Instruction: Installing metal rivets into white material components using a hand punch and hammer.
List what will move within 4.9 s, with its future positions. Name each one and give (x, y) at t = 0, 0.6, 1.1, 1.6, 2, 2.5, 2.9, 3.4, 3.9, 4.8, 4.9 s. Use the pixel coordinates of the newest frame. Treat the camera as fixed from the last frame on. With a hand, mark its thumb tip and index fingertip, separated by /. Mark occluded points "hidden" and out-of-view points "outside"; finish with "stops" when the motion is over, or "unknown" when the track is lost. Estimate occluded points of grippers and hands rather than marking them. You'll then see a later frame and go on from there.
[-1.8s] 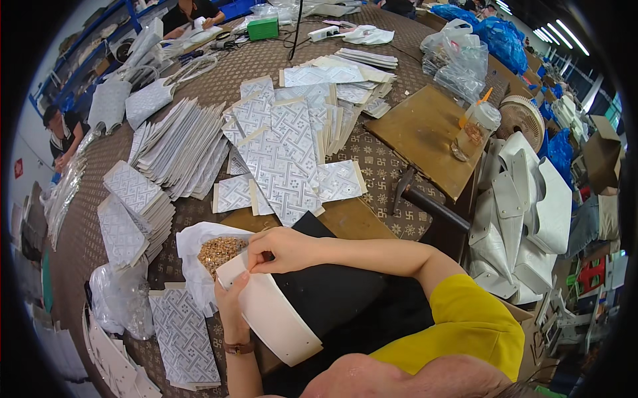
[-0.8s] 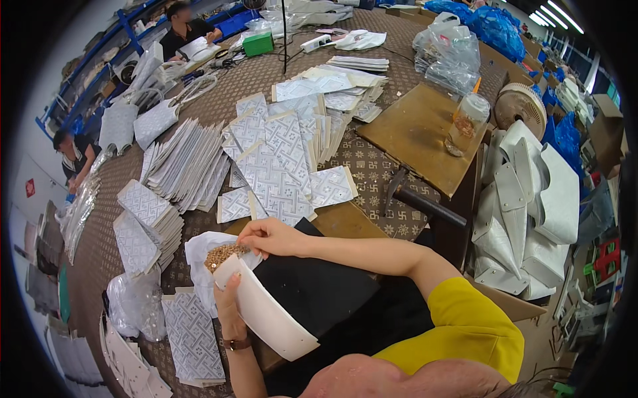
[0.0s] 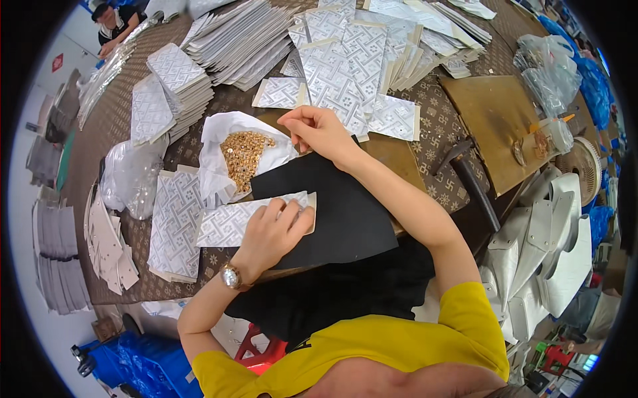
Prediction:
white patterned panel: (249, 221) (262, 216) (260, 216) (260, 216) (261, 215) (259, 214) (223, 159) (237, 178) (237, 178) (203, 181) (195, 179)
hammer: (471, 181) (471, 181) (471, 181) (456, 167) (378, 202) (445, 164) (464, 178) stops
left hand: (296, 221)/(304, 208) (309, 233)/(319, 207) (314, 241)/(316, 208) (314, 241)/(319, 210) (315, 241)/(319, 216) (303, 238)/(308, 216) (212, 170)/(215, 154) (201, 154)/(212, 142) (206, 155)/(213, 142) (159, 172)/(186, 131) (155, 176)/(182, 133)
right hand: (286, 123)/(279, 125) (290, 122)/(283, 123) (451, 144)/(453, 135) (439, 177)/(440, 174) (346, 216)/(335, 179) (443, 161)/(445, 148) (394, 144)/(391, 134) (283, 145)/(282, 139) (288, 144)/(287, 139) (313, 195)/(301, 193) (313, 195)/(299, 194)

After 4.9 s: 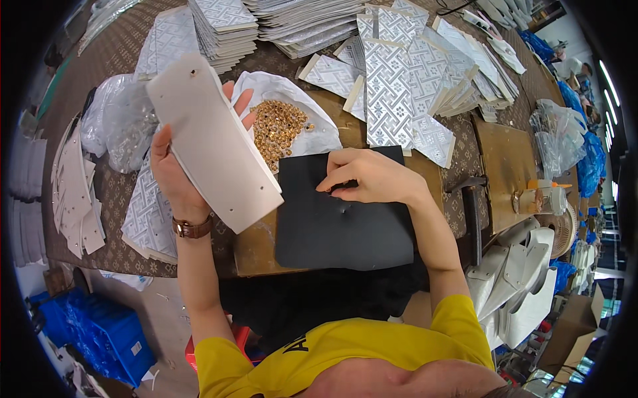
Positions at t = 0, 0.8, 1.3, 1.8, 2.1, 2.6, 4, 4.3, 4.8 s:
white patterned panel: (214, 142) (287, 187) (292, 184) (291, 183) (290, 183) (291, 182) (292, 182) (271, 188) (274, 190)
left hand: (164, 125)/(211, 81) (306, 218)/(329, 179) (307, 212)/(317, 180) (307, 208)/(315, 179) (311, 205)/(315, 178) (322, 202)/(319, 177) (321, 193)/(321, 169) (322, 197)/(324, 173) (319, 196)/(323, 175)
right hand: (339, 194)/(325, 189) (350, 175)/(347, 163) (342, 168)/(339, 160) (340, 167)/(337, 159) (339, 167)/(337, 160) (338, 168)/(336, 157) (364, 179)/(366, 168) (339, 191)/(337, 179) (391, 197)/(385, 186)

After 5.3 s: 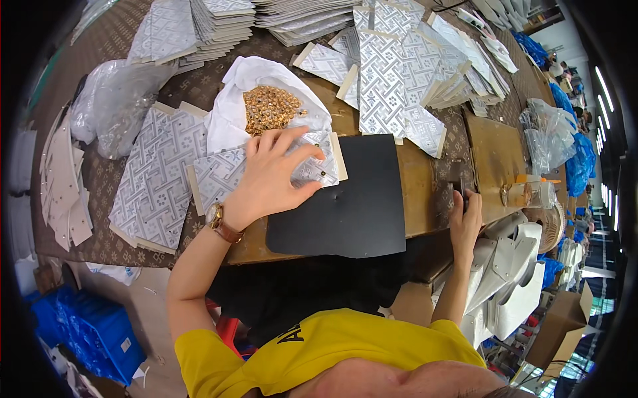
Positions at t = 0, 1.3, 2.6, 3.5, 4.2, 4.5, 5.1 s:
white patterned panel: (261, 171) (274, 164) (249, 107) (242, 94) (287, 155) (293, 190) (267, 207)
hammer: (458, 197) (476, 200) (476, 200) (476, 200) (476, 200) (476, 200) (468, 189)
left hand: (310, 184)/(316, 159) (296, 172)/(304, 161) (241, 142)/(237, 119) (236, 139)/(227, 117) (276, 168)/(274, 151) (306, 209)/(316, 200) (296, 244)/(314, 226)
right hand: (455, 192)/(461, 191) (446, 180)/(449, 169) (324, 141)/(323, 129) (244, 135)/(247, 119) (292, 180)/(309, 144) (332, 217)/(343, 188) (462, 196)/(475, 191)

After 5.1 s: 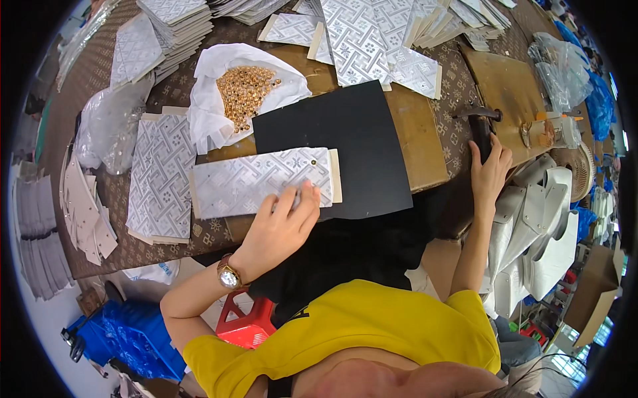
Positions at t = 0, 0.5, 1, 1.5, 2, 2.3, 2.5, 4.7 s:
white patterned panel: (263, 183) (262, 178) (260, 170) (266, 118) (271, 143) (281, 150) (282, 150) (265, 168)
hammer: (481, 134) (485, 147) stops
left hand: (299, 215)/(313, 194) (289, 207)/(310, 185) (289, 189)/(307, 172) (231, 82)/(230, 62) (258, 100)/(257, 86) (274, 108)/(273, 96) (276, 112)/(273, 99) (265, 108)/(274, 100)
right hand: (477, 142)/(491, 135) (367, 193)/(366, 184) (307, 191)/(313, 186) (301, 115)/(292, 101) (283, 88)/(278, 77) (287, 94)/(284, 81) (287, 98)/(285, 83) (282, 103)/(285, 95)

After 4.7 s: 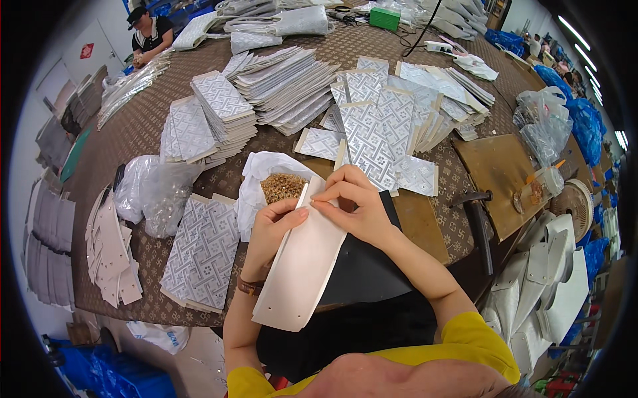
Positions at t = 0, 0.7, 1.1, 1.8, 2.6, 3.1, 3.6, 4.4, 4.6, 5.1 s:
white patterned panel: (301, 257) (295, 253) (280, 260) (281, 262) (288, 257) (288, 259) (290, 255) (221, 248) (203, 252) (203, 252)
hammer: (477, 225) (477, 225) (477, 225) (477, 225) (474, 213) (387, 263) (411, 227) (483, 215) stops
black mat: (367, 261) (367, 261) (367, 261) (367, 261) (367, 261) (367, 261) (367, 261) (346, 250) stops
left hand: (303, 210)/(309, 204) (303, 209)/(308, 206) (281, 214)/(285, 212) (321, 280)/(329, 271) (315, 286)/(331, 267) (313, 288)/(326, 274) (315, 286)/(326, 272) (216, 242)/(220, 213) (248, 269)/(260, 242) (292, 271)/(287, 265)
right hand: (317, 207)/(320, 201) (316, 206)/(317, 198) (305, 214)/(299, 205) (340, 172)/(366, 118) (477, 217)/(487, 208) (411, 270)/(407, 241) (420, 252)/(417, 224) (407, 293)/(393, 272) (410, 287)/(402, 272) (409, 187)/(408, 166)

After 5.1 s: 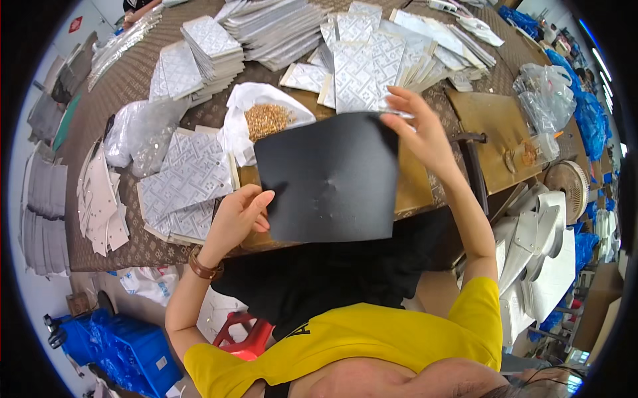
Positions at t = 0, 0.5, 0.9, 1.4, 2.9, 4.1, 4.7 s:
white patterned panel: (185, 183) (185, 183) (185, 183) (185, 183) (291, 203) (224, 136) (275, 203)
left hand: (269, 199)/(265, 194) (310, 252)/(325, 219) (315, 235)/(329, 195) (244, 221)/(245, 192) (287, 220)/(310, 180) (218, 163)/(216, 110) (271, 215)/(305, 193)
right hand: (392, 118)/(392, 98) (368, 249)/(343, 219) (369, 231)/(341, 197) (341, 231)/(331, 192) (323, 213)/(307, 209) (321, 169)/(321, 167) (329, 172)/(327, 163)

